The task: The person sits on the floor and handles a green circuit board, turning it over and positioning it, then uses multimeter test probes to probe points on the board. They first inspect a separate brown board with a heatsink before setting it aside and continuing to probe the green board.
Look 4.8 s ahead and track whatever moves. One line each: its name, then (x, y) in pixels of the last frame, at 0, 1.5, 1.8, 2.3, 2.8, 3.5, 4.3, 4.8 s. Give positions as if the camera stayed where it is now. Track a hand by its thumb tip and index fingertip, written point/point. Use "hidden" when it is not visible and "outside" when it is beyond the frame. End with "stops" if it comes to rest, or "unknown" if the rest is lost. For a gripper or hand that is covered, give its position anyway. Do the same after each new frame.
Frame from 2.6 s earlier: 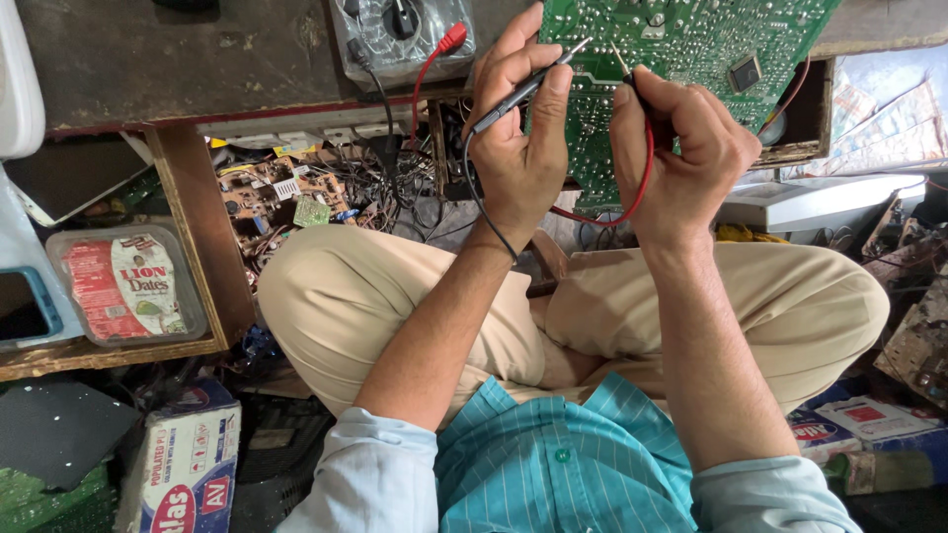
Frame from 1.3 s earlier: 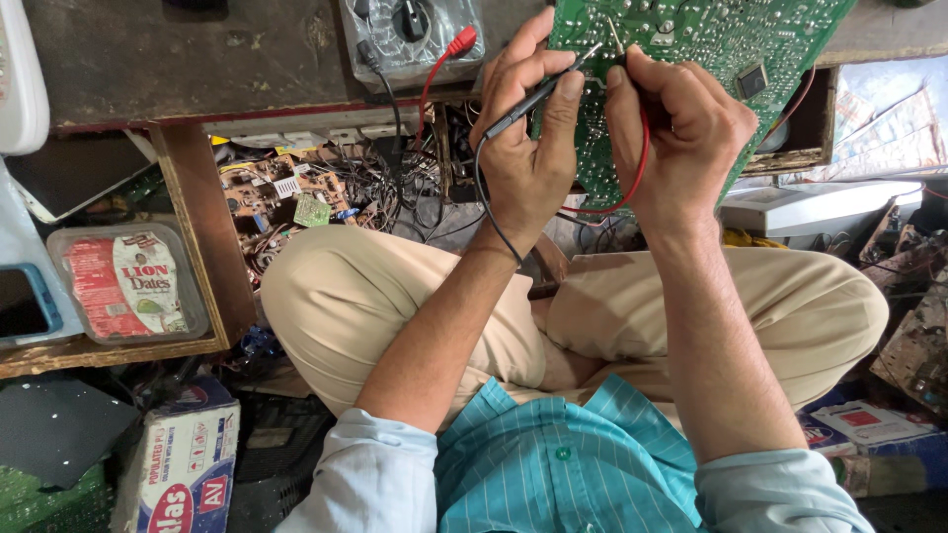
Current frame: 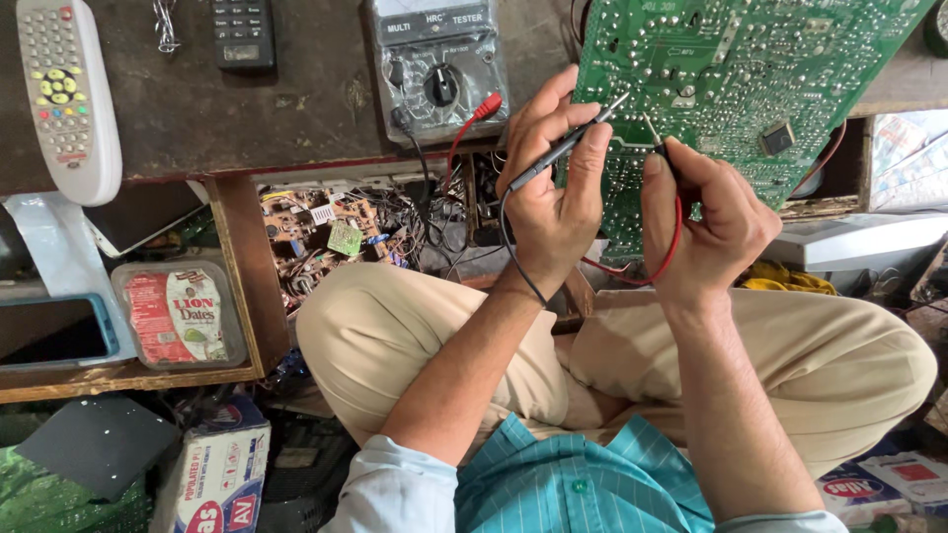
red-lead multimeter probe: (668, 160) (653, 151) (654, 147) (653, 149) (682, 138) (677, 166) (677, 133) (671, 133)
left hand: (603, 130)/(594, 119) (607, 119)/(593, 98) (609, 121)/(595, 97) (610, 124)/(594, 101) (604, 123)/(592, 110) (605, 132)/(596, 121) (611, 128)/(600, 116) (611, 125)/(601, 109)
right hand: (660, 153)/(670, 149) (639, 147)/(650, 133) (645, 146)/(651, 128) (641, 145)/(653, 130) (674, 133)/(687, 132) (665, 155)/(677, 154) (664, 123)/(680, 113) (658, 126)/(670, 110)

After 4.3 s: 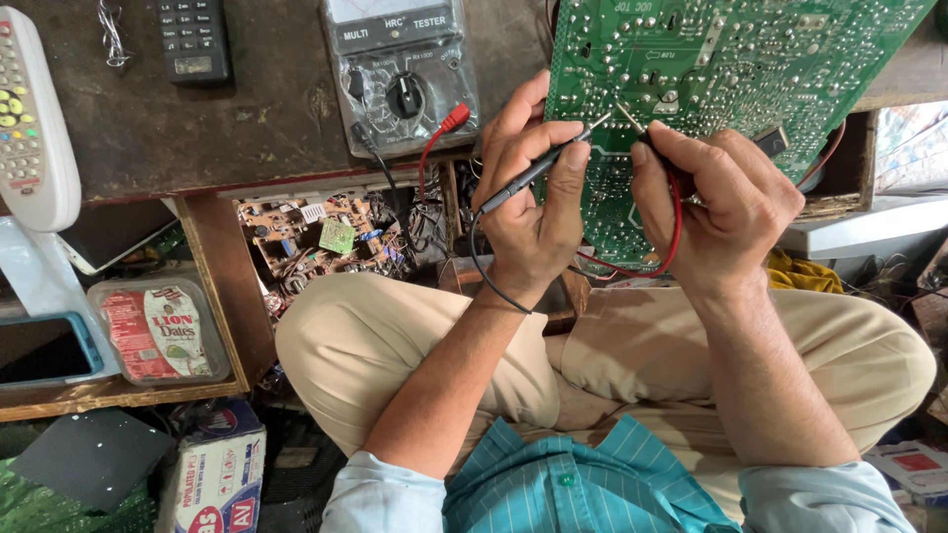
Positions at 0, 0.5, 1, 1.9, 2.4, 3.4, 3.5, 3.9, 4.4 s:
green circuit board: (705, 96) (706, 96) (706, 95) (705, 93) (707, 96) (695, 119) stops
black multimeter probe: (536, 167) (537, 166) (537, 166) (536, 166) (536, 163) (499, 227) stops
red-lead multimeter probe: (656, 151) (650, 151) (646, 151) (645, 151) (649, 153) (630, 252) (625, 247) (602, 223) (599, 225)
left hand: (585, 147)/(574, 131) (585, 143)/(575, 124) (585, 142)/(576, 125) (586, 140)/(576, 124) (586, 140)/(572, 129) (535, 214)/(531, 202) stops
right hand: (643, 139)/(659, 131) (636, 142)/(647, 128) (635, 146)/(644, 130) (632, 147)/(642, 130) (638, 145)/(651, 134) (621, 241)/(630, 234) (611, 236)/(620, 227) (590, 218)/(597, 206) (586, 219)/(594, 207)

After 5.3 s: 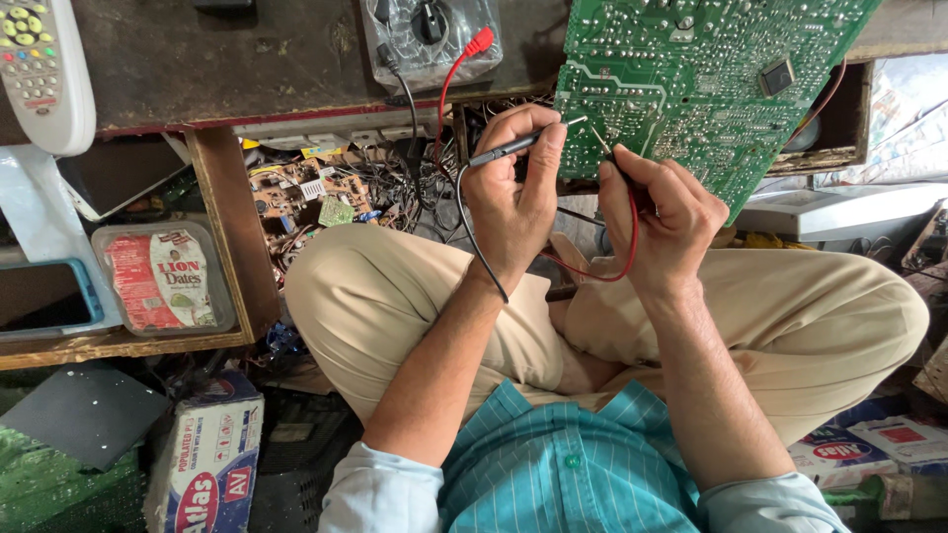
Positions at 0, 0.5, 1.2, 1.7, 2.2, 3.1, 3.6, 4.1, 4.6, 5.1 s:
red-lead multimeter probe: (621, 169) (612, 172) (613, 171) (606, 177) (606, 177) (640, 176) (653, 166) (629, 175) (623, 153) (633, 155)
left hand: (555, 128)/(553, 121) (554, 126)/(551, 120) (555, 128)/(552, 121) (556, 130)/(552, 121) (557, 136)/(553, 126) (544, 118)/(541, 101) (543, 132)/(537, 111) (558, 130)/(550, 117) stops
right hand: (610, 163)/(618, 152) (597, 167)/(607, 154) (600, 165)/(609, 157) (590, 169)/(599, 163) (591, 169)/(599, 163) (629, 166)/(639, 157) (641, 156)/(654, 158) (618, 164)/(629, 163) (612, 142)/(623, 141) (622, 146)/(633, 142)

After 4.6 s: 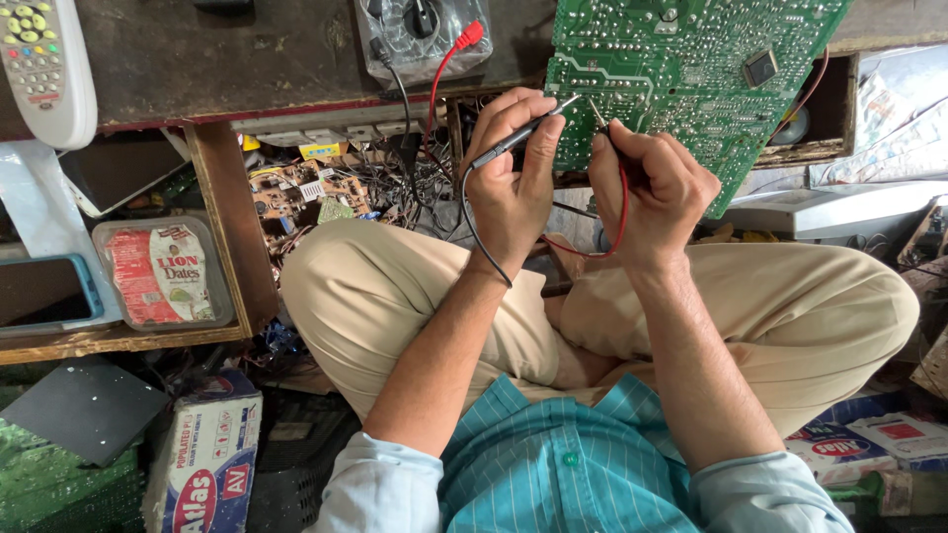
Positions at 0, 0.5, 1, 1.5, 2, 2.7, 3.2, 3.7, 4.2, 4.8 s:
green circuit board: (690, 46) (690, 46) (690, 46) (690, 46) (690, 46) (695, 43) (697, 43) (709, 38) stops
black multimeter probe: (518, 135) (518, 136) (578, 36) (545, 66) (521, 69) (517, 98) (514, 99) (500, 97) (521, 96) (516, 103)
red-lead multimeter probe: (613, 144) (623, 144) (711, 79) (679, 97) (646, 139) (642, 109) (643, 116) (653, 114) (648, 107) (631, 127)
left hand: (555, 119)/(546, 101) (555, 117)/(546, 104) (627, 0)/outside (580, 40)/(562, 10) (561, 50)/(551, 34) (554, 76)/(545, 64) (549, 81)/(541, 66) (536, 78)/(533, 64) (560, 85)/(555, 65) (558, 88)/(552, 76)
right hand: (603, 134)/(613, 132) (612, 136)/(622, 132) (701, 63)/(719, 72) (671, 84)/(687, 89) (645, 129)/(655, 131) (634, 96)/(643, 104) (638, 103)/(646, 111) (645, 100)/(656, 109) (642, 91)/(651, 104) (619, 114)/(633, 120)

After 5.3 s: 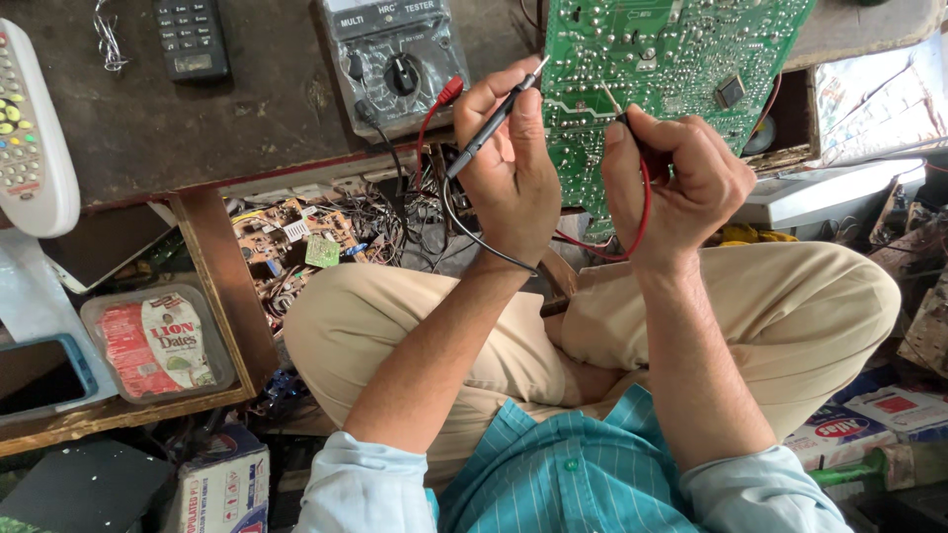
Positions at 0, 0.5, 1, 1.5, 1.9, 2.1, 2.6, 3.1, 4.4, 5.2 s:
black multimeter probe: (492, 126) (502, 127) (506, 124) (506, 127) (506, 127) (503, 127) (515, 134) (511, 121) (505, 126) (513, 127)
red-lead multimeter probe: (631, 130) (613, 115) (605, 109) (590, 114) (590, 114) (590, 113) (625, 91) (619, 75) (641, 109) (626, 108)
left hand: (528, 101)/(522, 85) (537, 108)/(529, 90) (539, 105)/(532, 89) (538, 107)/(533, 91) (537, 108)/(531, 88) (537, 109)/(527, 85) (554, 108)/(541, 86) (548, 98)/(539, 75) (543, 105)/(536, 88) (554, 105)/(546, 89)
right hand: (623, 117)/(633, 124) (601, 102)/(613, 106) (591, 97)/(602, 97) (576, 106)/(589, 109) (574, 108)/(587, 111) (579, 105)/(592, 104) (618, 86)/(629, 69) (611, 73)/(610, 55) (633, 106)/(647, 94) (612, 100)/(626, 91)

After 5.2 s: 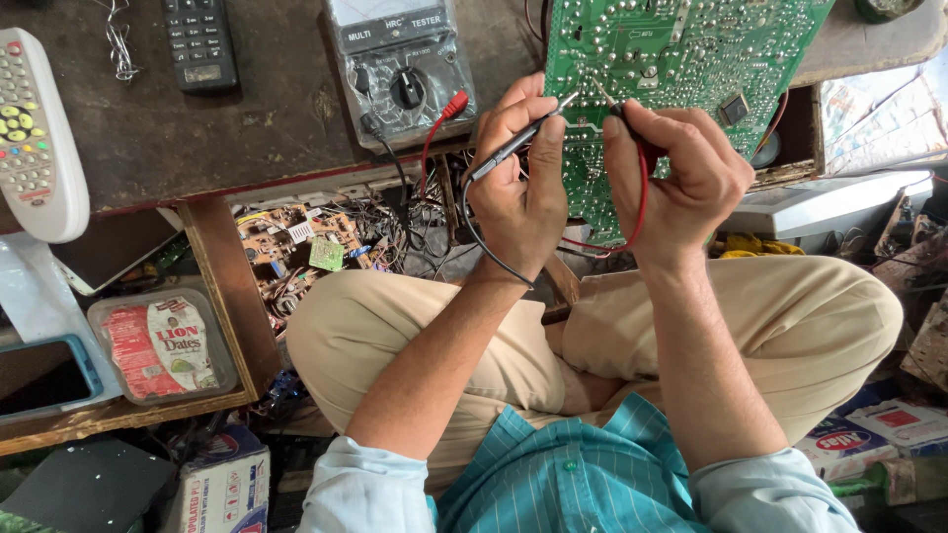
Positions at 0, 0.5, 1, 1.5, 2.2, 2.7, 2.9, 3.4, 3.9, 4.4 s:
red-lead multimeter probe: (630, 126) (613, 118) (612, 130) (606, 126) (646, 149) (638, 150) (638, 140) (623, 125) (612, 124) (609, 125)
left hand: (557, 121)/(550, 104) (557, 118)/(549, 101) (539, 123)/(534, 112) (541, 125)/(530, 107) (565, 121)/(556, 105) stops
right hand: (616, 117)/(630, 109) (601, 110)/(612, 107) (605, 119)/(619, 125) (594, 115)/(607, 121) (641, 140)/(651, 144) (629, 136)/(642, 147) (632, 129)/(644, 141) (614, 114)/(627, 119) (600, 115)/(614, 123) (597, 118)/(614, 124)

